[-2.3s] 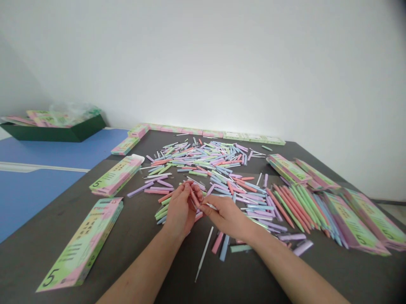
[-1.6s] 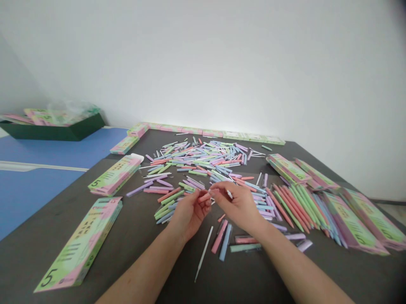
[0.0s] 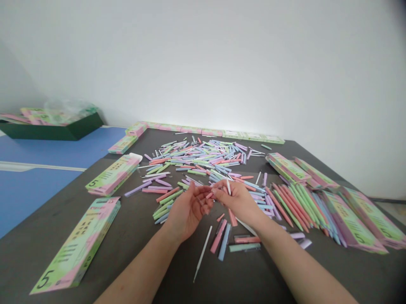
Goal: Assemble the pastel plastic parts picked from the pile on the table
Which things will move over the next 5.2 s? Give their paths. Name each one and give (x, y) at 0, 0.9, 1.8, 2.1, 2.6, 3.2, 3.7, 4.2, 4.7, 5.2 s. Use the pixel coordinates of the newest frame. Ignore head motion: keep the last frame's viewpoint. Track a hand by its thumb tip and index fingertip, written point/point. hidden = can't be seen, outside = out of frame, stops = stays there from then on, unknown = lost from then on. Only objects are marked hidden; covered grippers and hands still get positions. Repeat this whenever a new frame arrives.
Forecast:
coral pink pen barrel: (232, 215) (236, 208) hidden hidden hidden (238, 221) (240, 221) (240, 210) (237, 214) (236, 214)
white pen refill: (228, 187) (237, 179) (223, 201) (219, 208) (216, 212) (222, 194) (225, 190) (238, 178) (235, 183) (235, 184)
left hand: (198, 181)/(211, 189) (212, 193)/(211, 191) (194, 185)/(198, 184) (179, 178)/(194, 178) (178, 177)/(196, 179) (182, 177)/(198, 174) (216, 198)/(217, 194) (206, 191)/(204, 187) stops
right hand: (211, 190)/(211, 195) (220, 182)/(217, 187) (225, 207)/(227, 212) (222, 218)/(223, 213) (221, 217)/(220, 215) (219, 202)/(219, 206) (218, 202)/(219, 208) (221, 182)/(216, 184) (216, 188)/(212, 186) (216, 187)/(213, 187)

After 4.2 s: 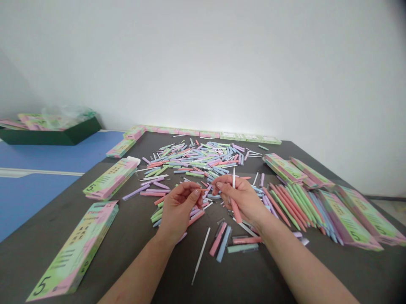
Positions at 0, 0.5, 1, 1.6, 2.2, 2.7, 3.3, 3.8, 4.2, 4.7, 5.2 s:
coral pink pen barrel: (236, 210) (233, 215) (233, 215) (232, 218) (231, 220) (232, 219) (223, 187) (219, 187) (216, 188) stops
white pen refill: (234, 179) (231, 184) (231, 185) (231, 186) (229, 186) (228, 186) (238, 186) (235, 188) (236, 177) stops
right hand: (217, 184)/(213, 185) (213, 189)/(209, 188) (212, 189)/(210, 188) (212, 191)/(207, 190) (210, 193)/(211, 193) (212, 191)/(209, 191) (230, 170)/(228, 177) (227, 171)/(224, 180) (224, 174)/(223, 184) stops

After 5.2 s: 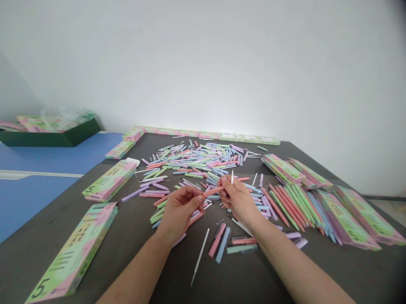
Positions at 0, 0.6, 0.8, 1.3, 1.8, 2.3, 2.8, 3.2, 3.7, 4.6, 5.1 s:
coral pink pen barrel: (213, 191) (208, 196) (202, 191) (200, 190) (207, 199) (206, 208) (208, 200) (209, 200) (208, 199) (204, 198) (201, 198)
white pen refill: (232, 178) (223, 196) (221, 195) (226, 197) (238, 175) (227, 182) (219, 184) (215, 188) (214, 188) (210, 188) (208, 188)
left hand: (207, 198)/(203, 197) (210, 203)/(211, 192) (206, 197)/(210, 194) (204, 194)/(208, 191) (211, 202)/(215, 204) (214, 205)/(218, 211) (212, 202)/(215, 208) (213, 201)/(214, 210) (212, 202)/(217, 201) unknown
right hand: (221, 177)/(219, 187) (214, 182)/(213, 191) (214, 181)/(210, 191) (223, 177)/(219, 187) (239, 171)/(231, 171) (231, 175)/(227, 177) (222, 181)/(213, 179) (219, 180)/(216, 184) (218, 180)/(215, 185) (247, 176)/(242, 176) (259, 186)/(255, 185)

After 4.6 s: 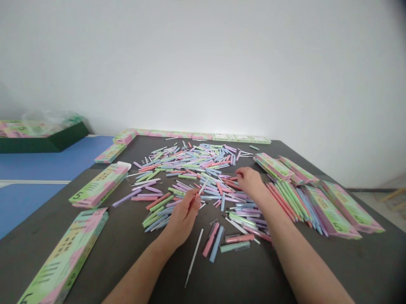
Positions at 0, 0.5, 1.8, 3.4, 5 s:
coral pink pen barrel: (196, 199) (194, 199) (179, 190) hidden (171, 191)
white pen refill: (202, 189) (200, 188) (183, 178) hidden (173, 177)
right hand: (239, 175)/(234, 176) (252, 185)/(247, 184) (216, 195)/(213, 194) (201, 189)/(194, 190) (204, 189)/(201, 192)

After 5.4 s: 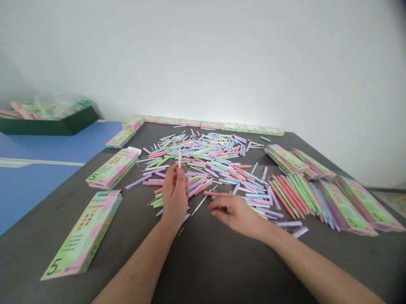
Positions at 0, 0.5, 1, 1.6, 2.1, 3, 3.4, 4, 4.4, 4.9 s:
coral pink pen barrel: (179, 174) (180, 173) (199, 180) (220, 195) (220, 197) hidden hidden hidden hidden hidden
white pen refill: (180, 159) (181, 158) (205, 169) (230, 186) (232, 189) (230, 194) (230, 193) (215, 178) (210, 175) (211, 176)
small metal spring: (181, 231) (199, 211) (216, 192) (245, 176) (247, 182) (239, 189) (240, 187) hidden hidden hidden
left hand: (184, 168)/(187, 168) (186, 169)/(189, 168) (208, 180)/(211, 179) (226, 197)/(232, 194) (226, 199)/(233, 196) (226, 201)/(233, 198) (225, 201)/(231, 199) (214, 188)/(217, 190) (210, 183)/(213, 185) (210, 185)/(214, 185)
right hand: (215, 212)/(209, 212) (179, 236)/(175, 231) (218, 195)/(216, 196) (251, 176)/(246, 173) (246, 181)/(241, 182) (238, 190)/(236, 192) (239, 188)/(236, 186) (260, 162)/(253, 161) (248, 165)/(243, 163) (240, 166)/(240, 168)

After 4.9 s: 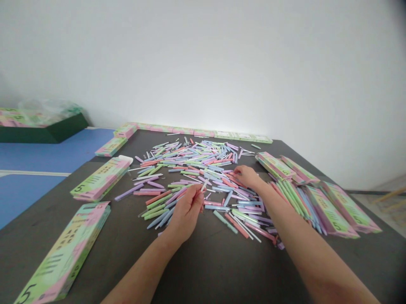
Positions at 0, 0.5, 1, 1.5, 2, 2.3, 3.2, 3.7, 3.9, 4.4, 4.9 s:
white pen refill: (204, 185) (211, 188) (221, 197) (220, 203) (219, 206) hidden hidden hidden hidden hidden hidden
coral pink tapered pen barrel: (233, 173) (242, 185) (262, 185) (252, 192) (245, 197) (238, 200) (234, 202) stops
left hand: (204, 194)/(208, 194) (207, 199)/(212, 196) (212, 207)/(218, 204) (215, 209)/(222, 209) (216, 211)/(222, 208) (218, 214)/(223, 208) (218, 214)/(226, 209) (215, 211)/(222, 208) stops
right hand: (233, 174)/(233, 176) (238, 185)/(231, 183) (248, 190)/(246, 186) (239, 198)/(238, 194) (234, 204)/(232, 199) (229, 207)/(228, 204) (225, 203)/(228, 210) (234, 206)/(229, 195) (233, 203)/(229, 203) (234, 203)/(231, 199) (231, 200)/(239, 215)

